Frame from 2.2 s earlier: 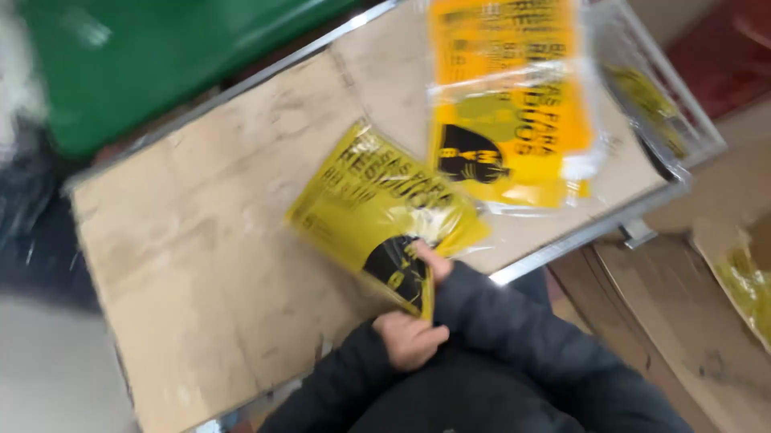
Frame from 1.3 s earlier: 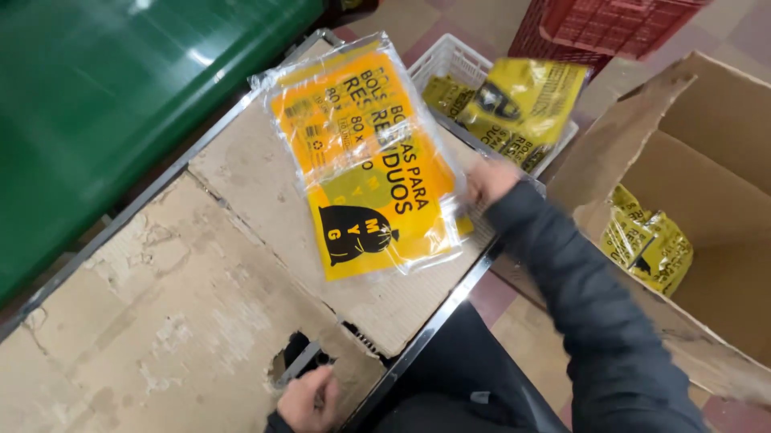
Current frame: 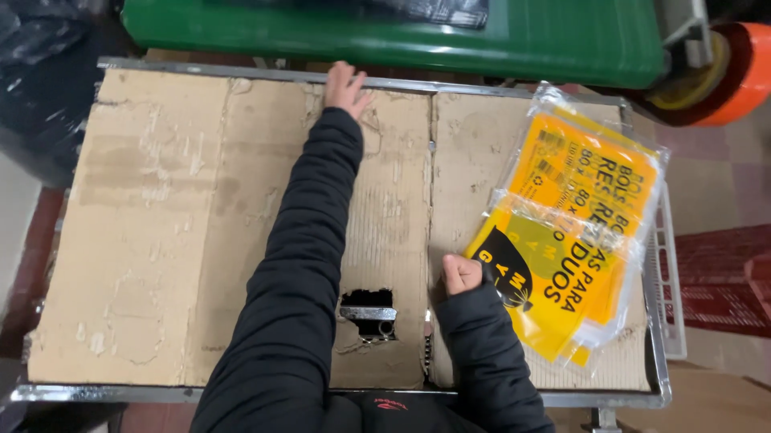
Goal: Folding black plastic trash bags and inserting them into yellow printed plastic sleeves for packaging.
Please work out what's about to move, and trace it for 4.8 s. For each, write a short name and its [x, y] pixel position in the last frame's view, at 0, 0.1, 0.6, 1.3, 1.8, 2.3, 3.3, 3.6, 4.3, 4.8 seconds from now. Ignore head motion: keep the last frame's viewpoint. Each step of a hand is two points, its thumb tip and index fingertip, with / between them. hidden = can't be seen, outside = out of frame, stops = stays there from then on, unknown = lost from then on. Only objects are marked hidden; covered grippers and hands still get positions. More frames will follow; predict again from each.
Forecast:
black plastic trash bags: [379, 10] [379, 10] [262, 277] [367, 220] [356, 236] [336, 278] [360, 228] [342, 280] [316, 251] [300, 316]
left hand: [336, 66]/[336, 62] [296, 73]/[313, 68] [147, 345]/[177, 274] [208, 158]/[197, 119] [197, 318]/[179, 319] [286, 313]/[268, 281] [257, 112]/[289, 121] [167, 139]/[223, 155] [156, 202]/[156, 193] [258, 339]/[250, 308]
right hand: [446, 255]/[450, 278] [443, 256]/[449, 278] [441, 274]/[462, 266] [519, 242]/[519, 242] [503, 311]/[519, 291] [443, 325]/[447, 295] [497, 105]/[508, 83] [501, 223]/[508, 206] [509, 188]/[497, 183] [402, 334]/[391, 304]

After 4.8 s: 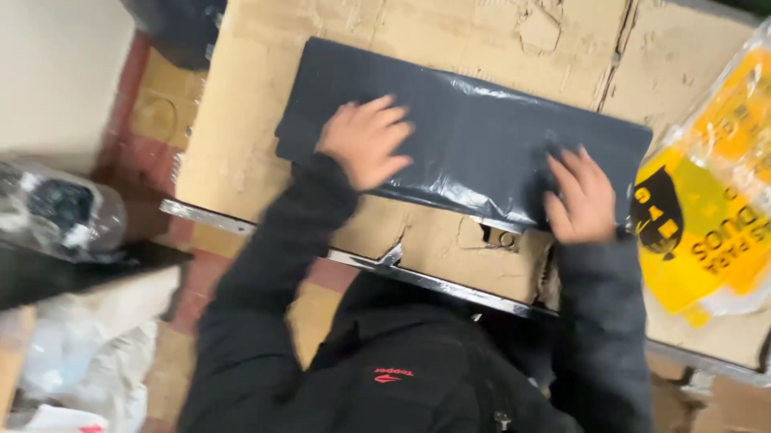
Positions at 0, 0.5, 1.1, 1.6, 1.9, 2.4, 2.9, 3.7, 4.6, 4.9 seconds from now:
black plastic trash bags: [464, 138] [474, 160] [493, 153] [503, 144] [579, 218] [501, 277] [569, 275] [533, 262] [429, 222] [426, 217]
yellow printed plastic sleeve: [699, 223] [699, 223] [699, 223] [699, 223] [699, 223] [655, 179] [599, 136] [458, 74] [405, 60] [395, 57]
left hand: [402, 159]/[404, 123] [360, 220]/[365, 161] [427, 175]/[424, 173] [493, 96]/[472, 67] [567, 179]/[572, 163] [600, 203]/[618, 192] [524, 101]/[528, 97] [455, 147]/[452, 144] [353, 163]/[351, 157] [348, 171]/[346, 163]
right hand: [551, 192]/[554, 156] [513, 172]/[542, 144] [483, 222]/[467, 225] [534, 221]/[561, 198] [611, 218]/[713, 175] [537, 311]/[536, 298] [583, 327]/[584, 317] [578, 312]/[594, 284] [519, 268]/[511, 274] [486, 127]/[489, 126]

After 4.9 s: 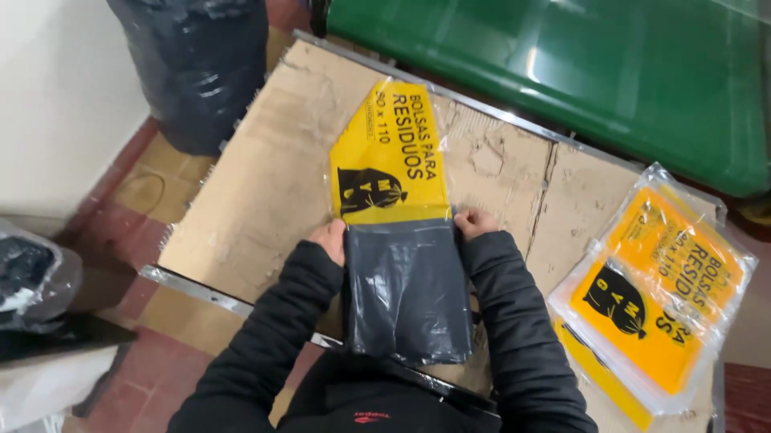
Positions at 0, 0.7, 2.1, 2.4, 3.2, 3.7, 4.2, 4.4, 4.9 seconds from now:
black plastic trash bags: [406, 289] [476, 315] hidden hidden hidden hidden [523, 14] [506, 45] [408, 235]
yellow printed plastic sleeve: [392, 154] [485, 243] outside outside hidden hidden hidden hidden hidden
black plastic trash bags: hidden hidden hidden hidden hidden hidden [523, 14] [506, 45] [408, 235]
left hand: [341, 237]/[341, 230] [415, 291]/[429, 279] [462, 308]/[473, 287] [469, 297]/[479, 280] [483, 120]/[482, 119] [497, 91]/[492, 96] [475, 70]/[478, 76] [448, 73]/[458, 78] [258, 317]/[261, 288]
right hand: [459, 217]/[461, 217] [545, 315]/[532, 317] outside/[760, 421] [605, 356]/[596, 364] [551, 263]/[538, 278] [553, 262]/[541, 278] [542, 260]/[543, 276] [540, 260]/[541, 274] [540, 313]/[576, 304]

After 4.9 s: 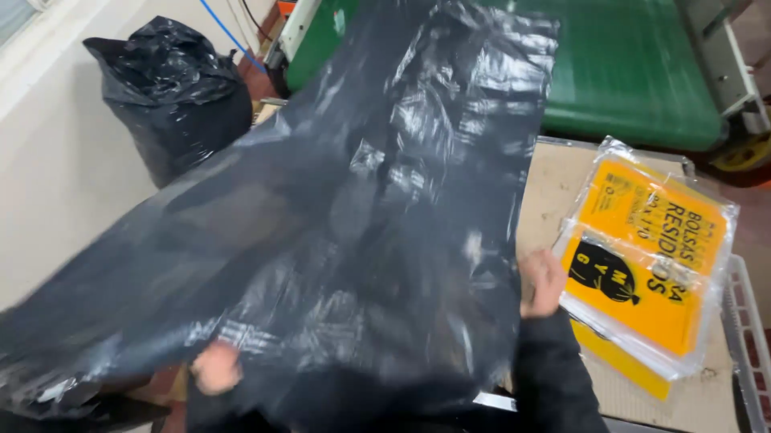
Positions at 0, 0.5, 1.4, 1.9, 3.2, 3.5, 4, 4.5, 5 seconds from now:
black plastic trash bags: [355, 229] [441, 227] [426, 246] [415, 231] [421, 275] [428, 263] [436, 291] [441, 292] [461, 298]
black plastic trash bags: [355, 229] [441, 227] [426, 246] [415, 231] [421, 275] [428, 263] [436, 291] [441, 292] [461, 298]
left hand: [242, 333]/[241, 305] [329, 113]/[321, 101] [298, 314]/[283, 305] [443, 225]/[439, 192] [332, 166]/[335, 153] [296, 215]/[300, 206] [425, 293]/[429, 259] [301, 338]/[309, 299] [366, 280]/[370, 291]
right hand: [506, 283]/[533, 267] [593, 274]/[589, 255] [570, 398]/[583, 369] [522, 197]/[544, 181] [540, 207]/[540, 197] [589, 278]/[584, 276] [425, 276]/[436, 248] [425, 324]/[444, 290] [422, 361]/[410, 348]

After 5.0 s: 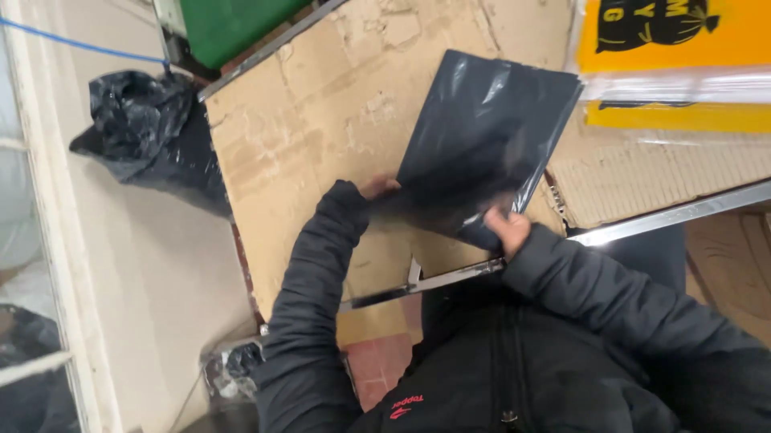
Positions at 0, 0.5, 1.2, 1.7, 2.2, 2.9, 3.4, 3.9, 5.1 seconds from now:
black plastic trash bags: [482, 150] [490, 145] [494, 194] [511, 179] [571, 112] [619, 194] [616, 170] [514, 152] hidden
yellow printed plastic sleeve: [675, 34] [675, 34] outside outside [526, 54] [503, 27] [494, 8] [441, 30] [464, 102]
black plastic trash bags: [482, 150] [490, 145] [494, 194] [511, 179] [571, 112] [619, 194] [616, 170] [514, 152] hidden
left hand: [396, 190]/[407, 197] [428, 128]/[407, 121] [628, 34]/[645, 13] outside [393, 139]/[391, 131] [472, 128]/[471, 124] [491, 99]/[483, 84] [413, 140]/[409, 129] [441, 221]/[441, 199]
right hand: [484, 228]/[469, 223] [551, 201]/[549, 177] [510, 152]/[502, 132] [524, 152]/[510, 123] [610, 92]/[621, 75] [708, 205]/[703, 172] [696, 188]/[692, 160] [575, 201]/[556, 191] [569, 149]/[539, 165]

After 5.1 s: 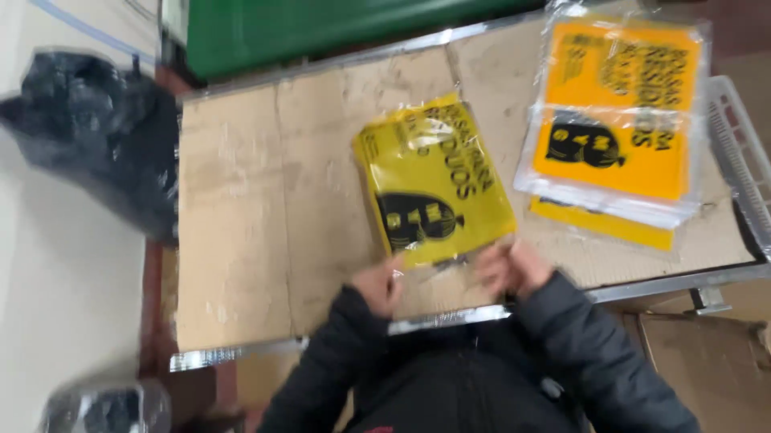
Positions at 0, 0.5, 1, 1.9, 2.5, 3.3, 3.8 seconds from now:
black plastic trash bags: hidden hidden hidden hidden hidden [335, 3] [298, 239]
yellow printed plastic sleeve: [434, 183] [471, 267] outside hidden hidden hidden hidden
black plastic trash bags: hidden hidden hidden hidden hidden [335, 3] [298, 239]
left hand: [398, 279]/[403, 259] [354, 317]/[373, 313] [380, 270]/[395, 269] [405, 65]/[404, 69] [380, 29]/[385, 38] [297, 95]/[320, 76] [249, 363]/[237, 336]
right hand: [517, 245]/[490, 252] [491, 282]/[470, 258] outside [515, 166]/[513, 189] [511, 177]/[514, 201] [506, 170]/[509, 190] [510, 251]/[510, 231]

